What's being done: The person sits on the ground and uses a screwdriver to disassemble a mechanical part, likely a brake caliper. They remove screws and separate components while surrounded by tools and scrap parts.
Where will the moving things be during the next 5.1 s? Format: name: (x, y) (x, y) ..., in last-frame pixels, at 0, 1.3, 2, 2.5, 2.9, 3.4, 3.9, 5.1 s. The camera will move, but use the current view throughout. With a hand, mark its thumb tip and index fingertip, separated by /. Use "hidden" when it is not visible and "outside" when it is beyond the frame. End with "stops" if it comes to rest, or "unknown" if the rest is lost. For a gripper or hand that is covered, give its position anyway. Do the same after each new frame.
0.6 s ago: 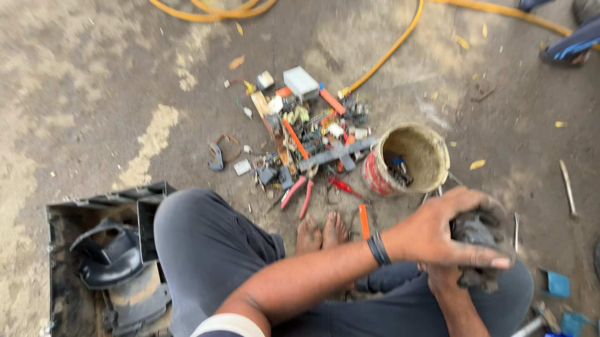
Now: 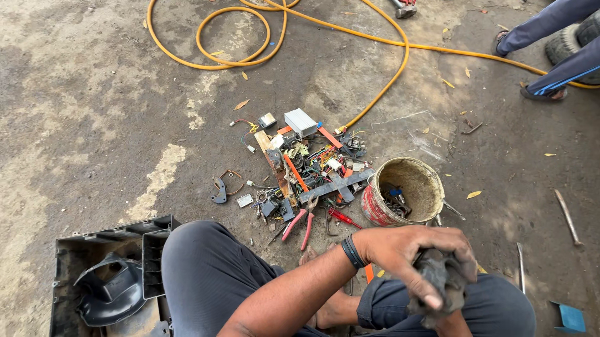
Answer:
dark metal brake caliper: (439, 284) (450, 279) (439, 226) (410, 203) (405, 226) (365, 238) (359, 242) (319, 216)
black bracket with silver pin: hidden hidden (447, 263) (437, 245) (429, 224) (380, 237) (388, 231) (372, 233)
left hand: (445, 307)/(467, 271) (451, 284)/(474, 231) (446, 234)/(427, 205) (420, 195)/(406, 189) (417, 231)/(402, 207) (376, 248)/(371, 224) (360, 243)/(364, 237) (306, 180)/(328, 182)
right hand: (446, 258)/(438, 240) (421, 273)/(421, 270) (436, 257)/(432, 264) (433, 252)/(422, 255) (445, 227)/(415, 228) (389, 236)/(370, 246) (379, 236)/(376, 231) (376, 242)/(380, 226)

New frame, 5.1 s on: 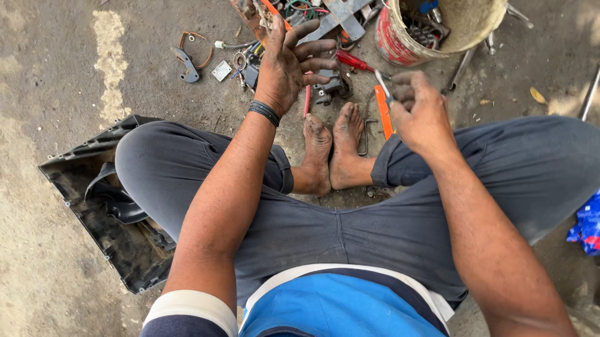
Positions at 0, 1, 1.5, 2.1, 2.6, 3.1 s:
left hand: (276, 32)/(314, 26) (299, 119)/(294, 105) (331, 122)/(334, 89) (276, 70)/(276, 44) (283, 79)/(268, 40) (360, 93)/(347, 83)
right hand: (393, 103)/(399, 79) (442, 198)/(462, 185) (570, 79)/(572, 74) (364, 17)/outside (381, 59)/(376, 31) (326, 89)/(321, 71)

